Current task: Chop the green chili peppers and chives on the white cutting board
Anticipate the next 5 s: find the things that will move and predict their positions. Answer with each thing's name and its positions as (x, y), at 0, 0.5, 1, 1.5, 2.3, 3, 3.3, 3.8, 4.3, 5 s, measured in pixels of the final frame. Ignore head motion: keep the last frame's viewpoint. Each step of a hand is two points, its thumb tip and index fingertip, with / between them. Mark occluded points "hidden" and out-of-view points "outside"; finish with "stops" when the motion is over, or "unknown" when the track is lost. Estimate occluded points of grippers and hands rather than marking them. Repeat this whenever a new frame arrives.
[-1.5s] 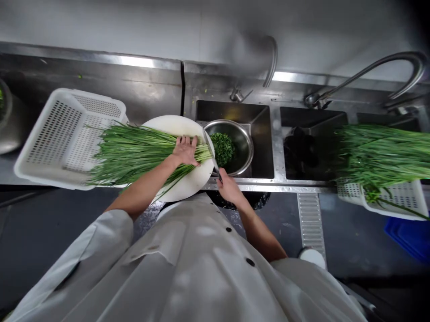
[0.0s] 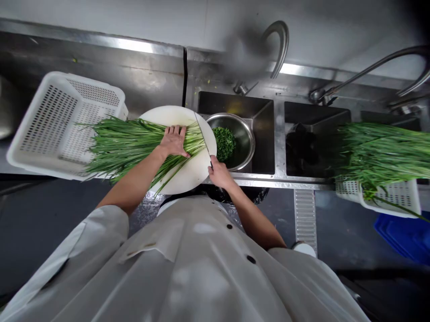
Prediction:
cleaver with dark handle: (204, 143) (213, 139) (201, 142) (204, 137) (195, 128) (197, 135) (197, 131) (194, 135) (196, 142) (195, 133)
left hand: (190, 157)/(185, 126) (193, 159)/(183, 128) (194, 157)/(183, 130) (193, 156)/(183, 131) (193, 156)/(183, 130) (194, 156)/(183, 130) (193, 156)/(182, 130) (194, 156)/(183, 130) (185, 158)/(178, 127) (187, 156)/(177, 130)
right hand: (214, 166)/(212, 158) (217, 169)/(217, 167) (210, 170)/(210, 167) (211, 165)/(214, 165) (202, 149)/(204, 147) (204, 157)/(206, 154) (205, 155)/(208, 153) (202, 158)/(205, 155) (208, 167)/(210, 165) (203, 159)/(206, 156)

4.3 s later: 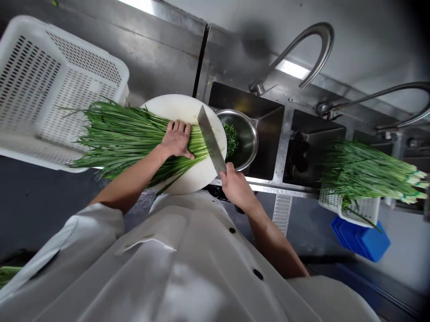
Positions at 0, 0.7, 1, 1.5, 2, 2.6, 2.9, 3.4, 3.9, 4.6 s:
bunch of green chives: (142, 140) (141, 141) (141, 141) (141, 142) (138, 141) (138, 144) (136, 143) (138, 146) (137, 153) (133, 152)
cleaver with dark handle: (213, 144) (211, 133) (210, 146) (210, 139) (197, 129) (208, 151) (204, 147) (204, 140) (202, 146) (186, 121)
left hand: (195, 157)/(190, 121) (196, 155)/(188, 124) (197, 155)/(188, 126) (197, 154)/(187, 126) (198, 155)/(189, 127) (188, 157)/(182, 123) (189, 157)/(182, 128) (190, 156)/(180, 128) (191, 157)/(176, 127) (191, 155)/(178, 130)
right hand: (223, 173)/(223, 170) (218, 163)/(219, 160) (220, 172)/(220, 166) (218, 169)/(219, 163) (208, 159)/(208, 152) (218, 180)/(217, 175) (215, 172)/(213, 166) (216, 165)/(216, 157) (212, 170)/(212, 164) (197, 145)/(197, 139)

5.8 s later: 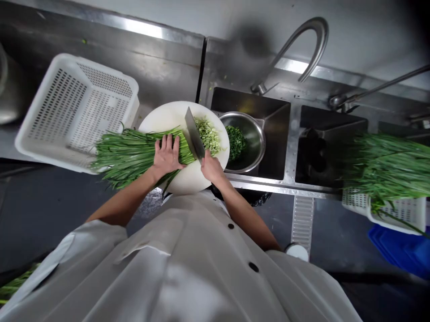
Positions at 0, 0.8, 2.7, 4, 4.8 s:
bunch of green chives: (143, 156) (147, 148) (147, 148) (147, 161) (155, 153)
cleaver with dark handle: (195, 137) (216, 158) (269, 154) (219, 150) (223, 152)
left hand: (185, 166)/(177, 136) (200, 114)/(207, 116) (206, 112)/(204, 106) (174, 165)/(168, 134) (191, 161)/(186, 133)
right hand: (204, 161)/(204, 153) (231, 177)/(229, 170) (264, 173)/(264, 171) (226, 173)/(227, 169) (227, 175)/(226, 171)

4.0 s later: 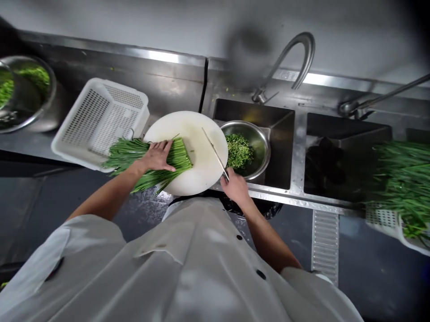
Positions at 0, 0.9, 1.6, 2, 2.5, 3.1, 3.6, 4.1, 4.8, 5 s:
bunch of green chives: (149, 162) (156, 155) (164, 157) (163, 157) (161, 156) stops
cleaver with dark handle: (216, 155) (220, 156) (210, 150) (212, 149) (210, 150) (210, 149) (202, 131) (209, 148) (200, 137) (210, 157)
left hand: (175, 167)/(171, 140) (190, 165)/(187, 139) (202, 165)/(196, 135) (200, 143)/(198, 138) (200, 144)/(203, 142) (199, 143)/(201, 142) stops
right hand: (223, 177)/(224, 174) (223, 178)/(222, 175) (218, 173)/(216, 167) (219, 175)/(218, 171) (218, 177)/(217, 171) (219, 175)/(219, 171) (210, 154)/(210, 151) (216, 172)/(217, 170) (211, 162)/(210, 158) (215, 175)/(215, 172)

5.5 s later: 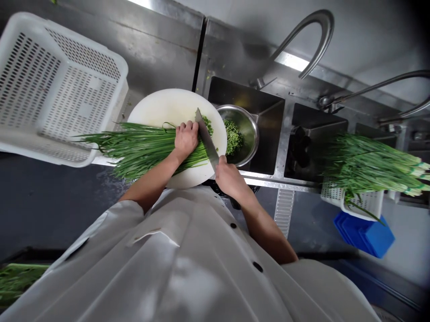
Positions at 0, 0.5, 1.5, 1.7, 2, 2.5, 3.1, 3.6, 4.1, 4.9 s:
bunch of green chives: (152, 148) (152, 148) (150, 147) (151, 147) (150, 149) (149, 147) (148, 147) (145, 141) (144, 149) (151, 151)
cleaver with dark handle: (208, 144) (210, 149) (197, 123) (210, 152) (206, 138) (195, 123) (197, 145) (195, 137) (227, 129) (243, 133)
left hand: (195, 131)/(197, 129) (194, 131)/(198, 128) (191, 134)/(195, 130) (191, 133)/(194, 130) (189, 133)/(193, 129) (191, 132)/(194, 129) (188, 146)/(184, 130) (182, 152)/(179, 122) (172, 163)/(173, 138) (180, 164)/(181, 141)
right hand: (219, 169)/(216, 162) (217, 166)/(215, 162) (208, 153)/(207, 147) (214, 168)/(213, 164) (214, 167)/(215, 161) (207, 154)/(206, 148) (204, 173)/(203, 165) (201, 169)/(197, 161) (231, 148)/(228, 145) (250, 151)/(247, 149)

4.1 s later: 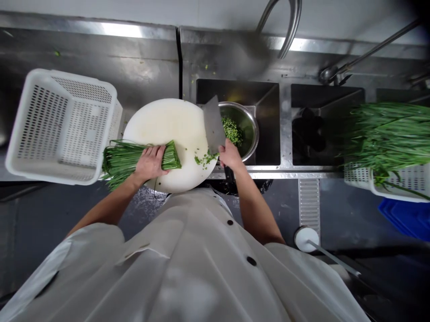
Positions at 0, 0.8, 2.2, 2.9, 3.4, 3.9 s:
bunch of green chives: (140, 161) (146, 163) (154, 160) stops
cleaver with dark handle: (214, 128) (231, 128) (200, 151) (192, 133) (197, 147) (195, 138)
left hand: (169, 170)/(165, 146) (176, 170)/(173, 148) (195, 156)/(183, 135) (193, 162)/(181, 132) (191, 161)/(181, 136) (191, 160)/(179, 135)
right hand: (221, 146)/(219, 144) (242, 145)/(239, 144) (216, 180)/(216, 176) (206, 159)/(206, 155) (210, 169)/(209, 165) (210, 167)/(210, 162)

